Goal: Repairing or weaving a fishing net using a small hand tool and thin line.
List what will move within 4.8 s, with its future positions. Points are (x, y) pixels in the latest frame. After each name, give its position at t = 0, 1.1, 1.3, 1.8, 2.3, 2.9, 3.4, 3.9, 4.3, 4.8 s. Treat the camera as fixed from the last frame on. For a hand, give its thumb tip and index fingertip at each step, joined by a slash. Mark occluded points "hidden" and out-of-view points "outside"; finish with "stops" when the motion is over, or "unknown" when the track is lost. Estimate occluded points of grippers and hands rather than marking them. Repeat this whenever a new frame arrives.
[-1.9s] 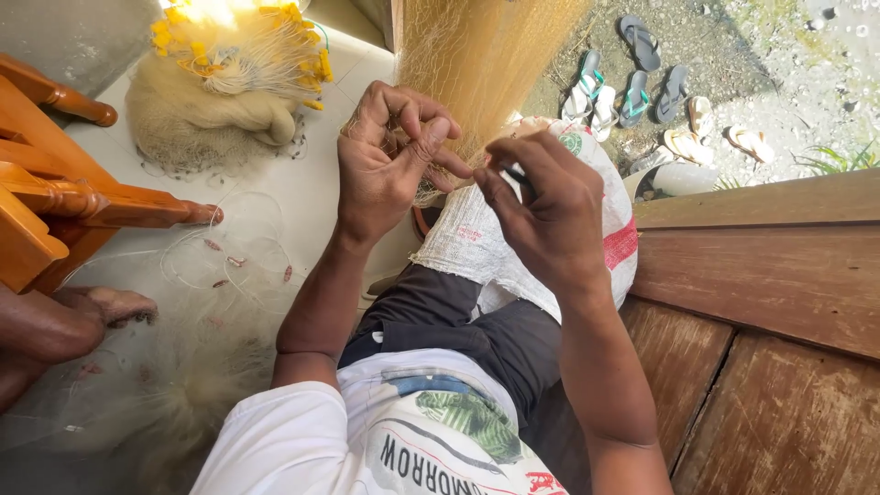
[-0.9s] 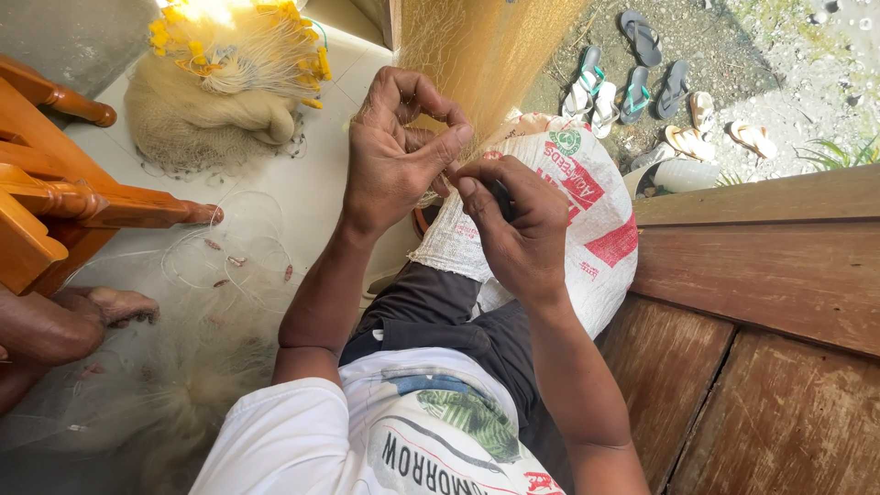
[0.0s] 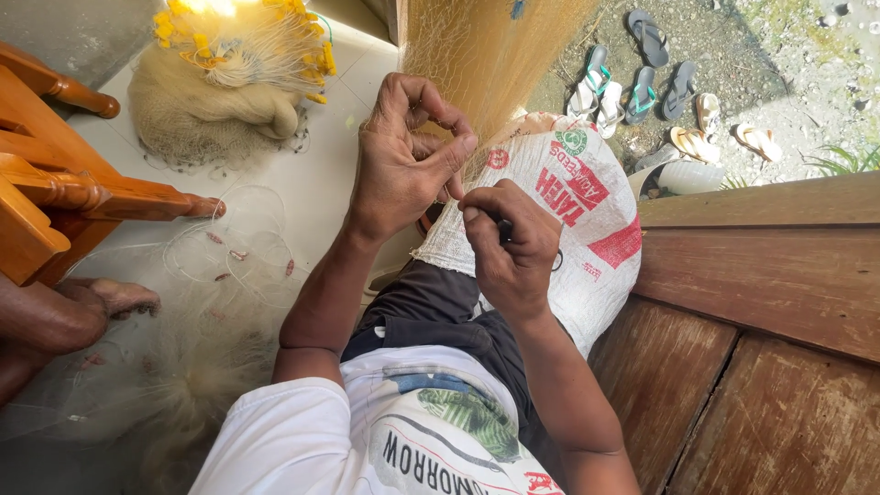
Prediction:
black netting needle: (503, 230) (466, 193) (448, 189) (468, 172) (434, 96) (460, 148) (473, 175) (473, 174) (489, 189) (464, 171)
golden fishing net: (477, 63) (444, 58) (436, 53) (446, 61) (435, 56) (432, 81) (450, 70) (435, 72) stops
left hand: (470, 146)/(436, 109) (384, 131)/(386, 127) (380, 130)/(384, 134) (452, 209)/(411, 175) (455, 197)/(396, 170) (438, 167)/(394, 147) (439, 168)/(383, 155) (440, 172)/(385, 155) (434, 168)/(383, 154) (450, 177)/(402, 162)
right hand: (469, 212)/(460, 211) (486, 222)/(464, 183) (463, 196)/(440, 179) (475, 182)/(469, 148) (428, 124)/(428, 100) (427, 19)/outside (490, 185)/(475, 167) (476, 183)/(467, 154) (492, 195)/(479, 158) (452, 184)/(450, 144)

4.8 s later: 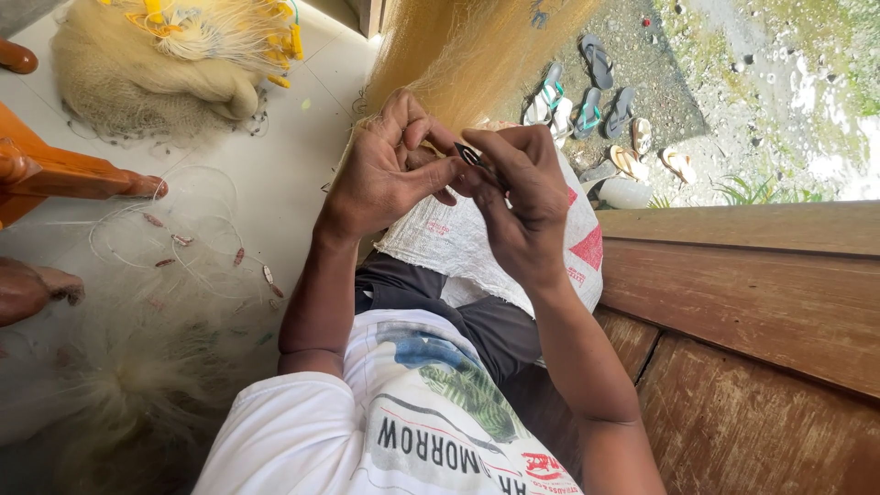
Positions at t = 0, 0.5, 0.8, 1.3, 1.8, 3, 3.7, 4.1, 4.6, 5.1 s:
black netting needle: (478, 162) (509, 41) (470, 81) (461, 140) (547, 144) (567, 170) (560, 125) (578, 149) (515, 229) (444, 260)
golden fishing net: (458, 63) (435, 64) (421, 50) (467, 58) (483, 79) (492, 96) (474, 96) (484, 100) (496, 105) (514, 107)
left hand: (459, 167)/(414, 148) (463, 197)/(407, 148) (460, 178)/(408, 139) (458, 177)/(402, 140) (481, 183)/(424, 152) (461, 180)/(415, 151) (454, 175)/(414, 144) (453, 180)/(412, 149) (440, 178)/(407, 149) (459, 185)/(414, 152)
right hand: (464, 175)/(468, 134) (502, 66)/(490, 37) (471, 96)/(437, 64) (506, 145)/(496, 138) (511, 177)/(507, 157) (517, 171)/(532, 141) (507, 142)/(518, 106) (522, 159)/(530, 126) (476, 215)/(492, 185) (424, 238)/(447, 201)

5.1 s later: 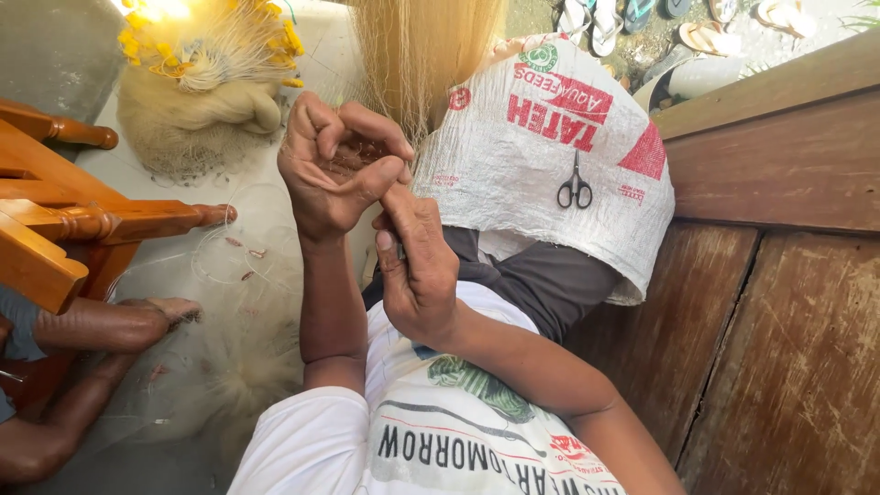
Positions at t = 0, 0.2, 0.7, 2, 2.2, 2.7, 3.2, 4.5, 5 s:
black netting needle: (400, 252) hidden hidden (447, 181) (451, 196) (378, 262) (520, 190) (405, 136) (395, 140)
golden fishing net: (424, 58) (415, 55) (393, 67) (375, 14) (373, 18) (386, 13) (382, 20) (355, 42) (353, 42)
left hand: (393, 168)/(329, 148) (396, 164)/(332, 169) (385, 191)/(322, 203) (356, 144)/(355, 140) (364, 155)/(373, 160) (342, 138)/(368, 176) (370, 144)/(359, 166) (349, 134)/(361, 138) (350, 137)/(363, 144)
right hand: (376, 233)/(380, 190) (383, 241)/(380, 194) (376, 261)/(368, 219) (403, 188)/(392, 165) (402, 199)/(392, 178) (356, 231)/(334, 202) (497, 175)/(483, 115) (410, 129)/(374, 127) (414, 136)/(389, 134)

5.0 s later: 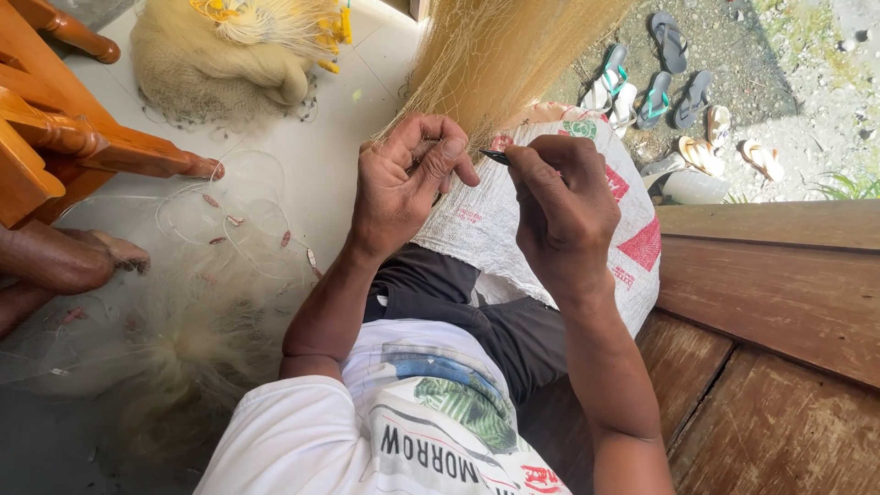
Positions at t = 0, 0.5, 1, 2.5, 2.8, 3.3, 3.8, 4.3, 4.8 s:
black netting needle: (503, 158) (500, 170) (521, 219) (492, 168) (507, 172) (532, 179) (556, 186) (557, 207) (529, 220)
golden fishing net: (502, 60) (498, 61) (503, 62) (495, 68) (497, 68) (504, 72) (510, 76) (506, 80) (507, 83)
left hand: (463, 142)/(468, 151) (469, 146)/(476, 155) (461, 138)/(469, 147) (460, 149)/(467, 157) (471, 149)/(476, 154) (451, 140)/(465, 150) (467, 160)/(467, 163) (421, 164)/(436, 192) (485, 178)/(424, 196)
right hand: (521, 161)/(502, 151) (495, 170)/(500, 149) (507, 255)/(518, 235) (503, 168)/(497, 155) (460, 189)/(450, 159) (498, 304)/(495, 280) (527, 178)/(527, 172) (517, 186)/(522, 178) (493, 190)/(493, 182)

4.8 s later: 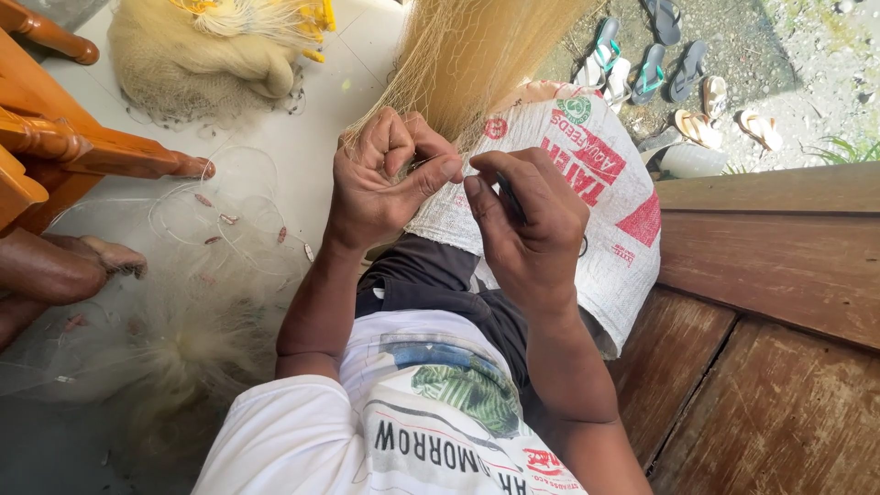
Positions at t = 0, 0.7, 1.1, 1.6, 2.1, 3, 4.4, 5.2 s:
black netting needle: (510, 201) (510, 208) (506, 212) (537, 204) (584, 155) (517, 111) (500, 160) (490, 155)
golden fishing net: (478, 58) (461, 65) (460, 65) (457, 64) (465, 61) (446, 57) (498, 44) (471, 51)
left hand: (463, 160)/(401, 183) (458, 164)/(396, 185) (462, 181)/(396, 176) (460, 172)/(394, 191) (456, 171)/(414, 168) (450, 171)/(413, 162) (458, 149)/(412, 168) (447, 160)/(406, 186)
right hand: (471, 172)/(470, 164) (469, 185)/(468, 186) (468, 191)/(466, 192) (497, 199)/(491, 200) (568, 171)/(574, 133) (524, 102)/(523, 104) (510, 168)/(500, 152) (508, 155)/(491, 140)

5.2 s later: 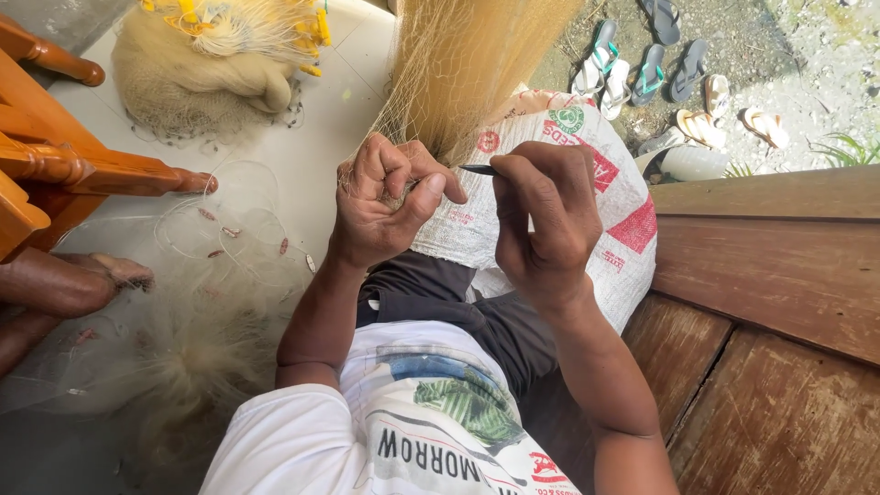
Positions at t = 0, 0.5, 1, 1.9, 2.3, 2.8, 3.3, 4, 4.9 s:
black netting needle: (485, 170) (436, 174) (432, 229) (425, 328) (421, 343) (423, 352) (438, 334) (518, 344) (281, 34)
golden fishing net: (465, 69) (481, 63) (504, 32) (506, 44) (499, 59) (497, 66) (491, 71) (478, 67) (537, 9)
left hand: (443, 175)/(404, 202) (456, 174)/(411, 190) (413, 107)/(397, 123) (463, 137)/(459, 139) (455, 151)/(449, 156) (454, 155)/(451, 159) (455, 155)/(461, 167) (447, 155)/(448, 144) (435, 163)/(429, 114)
right hand: (503, 169)/(487, 156) (453, 169)/(442, 163) (401, 309)/(378, 286) (421, 307)/(425, 310) (424, 327)/(418, 323) (423, 336)/(420, 331) (441, 325)/(425, 311) (505, 349)/(499, 326) (410, 50)/(392, 5)

